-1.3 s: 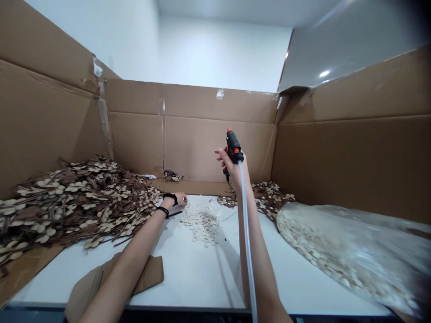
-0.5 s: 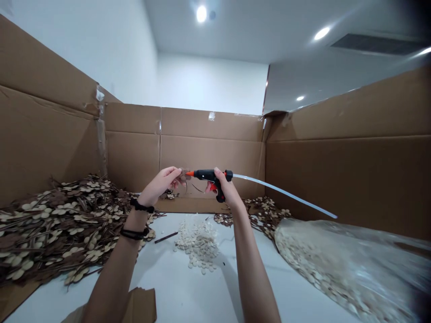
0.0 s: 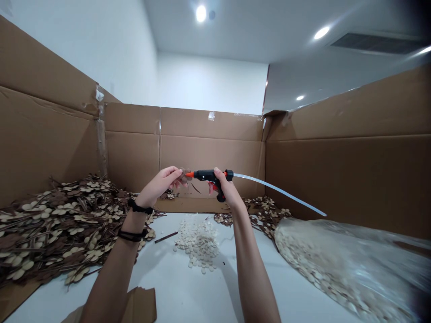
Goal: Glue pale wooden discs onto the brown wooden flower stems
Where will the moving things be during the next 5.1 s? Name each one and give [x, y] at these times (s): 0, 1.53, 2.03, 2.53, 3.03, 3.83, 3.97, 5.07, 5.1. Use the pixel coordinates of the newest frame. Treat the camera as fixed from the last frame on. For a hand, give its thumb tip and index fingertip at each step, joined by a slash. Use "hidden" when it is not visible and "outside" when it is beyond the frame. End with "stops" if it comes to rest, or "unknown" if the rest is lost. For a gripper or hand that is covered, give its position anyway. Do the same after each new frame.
black and orange hot glue gun: [210, 177] [174, 218] [195, 187] [225, 166] [221, 166] [214, 169] [213, 169] [208, 168] [207, 168]
brown wooden flower stem: [184, 177] [172, 163] [177, 168] [197, 177] [199, 178] [198, 178] [198, 178] [193, 175] [193, 175]
pale wooden disc: hidden hidden [186, 194] [205, 177] [202, 178] [199, 180] [199, 179] [193, 177] [193, 177]
left hand: [184, 169]/[186, 178] [168, 159]/[168, 167] [174, 163]/[174, 170] [195, 171]/[194, 179] [198, 173]/[196, 181] [198, 175]/[194, 183] [198, 175]/[195, 182] [194, 175]/[192, 179] [194, 175]/[192, 179]
right hand: [215, 167]/[213, 188] [175, 229]/[174, 224] [184, 195]/[189, 195] [208, 177]/[214, 176] [204, 180]/[211, 178] [200, 180]/[208, 179] [200, 179]/[208, 179] [196, 179]/[202, 178] [196, 179]/[202, 178]

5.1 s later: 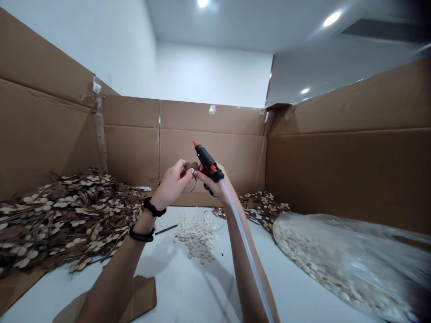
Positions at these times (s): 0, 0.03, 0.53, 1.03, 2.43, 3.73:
black and orange hot glue gun: [207, 161] [207, 161] [231, 167] [232, 167] [210, 171] [207, 170]
brown wooden flower stem: [193, 169] [192, 169] [221, 167] hidden hidden hidden
pale wooden disc: [193, 170] [192, 170] [221, 165] hidden hidden hidden
left hand: [193, 169]/[191, 173] [193, 169]/[192, 173] [163, 210]/[158, 204] [170, 200]/[169, 202] [179, 167]/[178, 150] [177, 163]/[177, 158]
right hand: [195, 173]/[201, 172] [195, 173]/[201, 172] [220, 172]/[225, 171] [222, 164]/[223, 171] [215, 162]/[207, 181] [212, 160]/[208, 181]

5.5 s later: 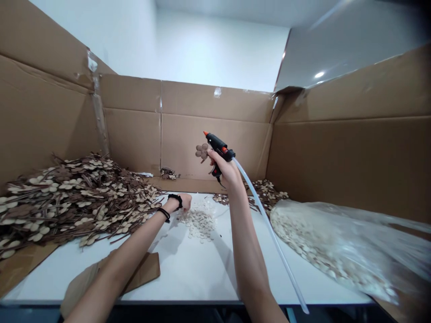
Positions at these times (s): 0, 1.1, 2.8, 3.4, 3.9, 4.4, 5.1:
black and orange hot glue gun: hidden [211, 149] [207, 149] [210, 149] [208, 164] [205, 177] [248, 162]
brown wooden flower stem: hidden [198, 156] [195, 155] [195, 156] [198, 174] [202, 191] [237, 167]
pale wooden disc: hidden [194, 154] [195, 156] [196, 155] [199, 173] [202, 190] hidden
left hand: [187, 210]/[187, 210] [197, 150]/[192, 156] [197, 154]/[193, 159] [191, 155]/[194, 157] [172, 181]/[169, 180] [159, 173]/[158, 180] [161, 169]/[158, 177]

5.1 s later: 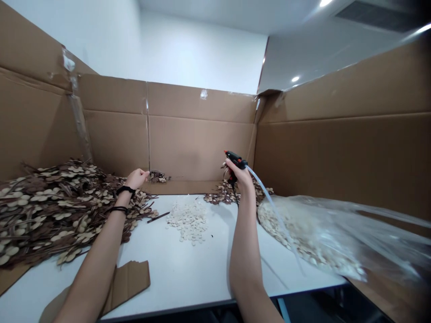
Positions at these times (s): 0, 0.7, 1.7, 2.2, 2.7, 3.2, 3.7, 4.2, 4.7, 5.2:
black and orange hot glue gun: [235, 161] [247, 165] [238, 171] [234, 174] [236, 166] [241, 149] [234, 146] [235, 144] [231, 146] [202, 150]
left hand: [149, 173]/[146, 181] [151, 173]/[148, 180] [149, 167]/[148, 176] [150, 169]/[149, 173] [158, 174]/[154, 179] [157, 171]/[151, 180] [150, 147]/[146, 152] [154, 149]/[152, 159] [158, 160]/[158, 168] [179, 156]/[181, 168]
right hand: [226, 160]/[227, 165] [239, 164]/[241, 166] unknown

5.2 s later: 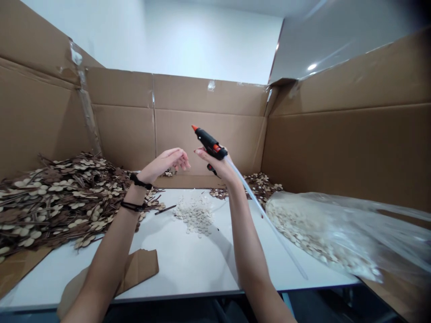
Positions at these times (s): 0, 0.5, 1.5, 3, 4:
black and orange hot glue gun: [210, 144] [198, 147] [224, 141] [200, 151] [200, 155]
left hand: [187, 150]/[188, 162] [193, 148]/[195, 161] [164, 207]/[161, 201] [166, 162]/[170, 152] [172, 150]/[177, 148]
right hand: [197, 150]/[199, 152] [187, 153]/[194, 158] [211, 144]/[214, 141] [198, 149]/[196, 161] [204, 146]/[200, 166]

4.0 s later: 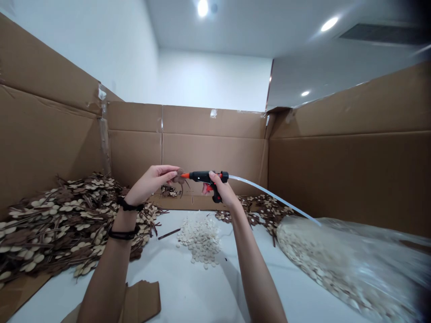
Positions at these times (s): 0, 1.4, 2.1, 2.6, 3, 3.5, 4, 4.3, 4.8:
black and orange hot glue gun: [205, 178] [205, 175] [209, 171] [214, 169] [215, 169] [217, 167] [210, 168] stops
brown wooden flower stem: [179, 178] [193, 178] [195, 179] [198, 174] [198, 175] [201, 171] [195, 174] stops
left hand: [179, 173]/[184, 171] [191, 174]/[188, 172] [189, 172]/[192, 175] unknown
right hand: [209, 170]/[205, 189] [198, 182]/[196, 181] [201, 176]/[202, 180] [205, 173]/[205, 176] [205, 172]/[206, 177] [207, 169]/[208, 174] [202, 172]/[201, 175] stops

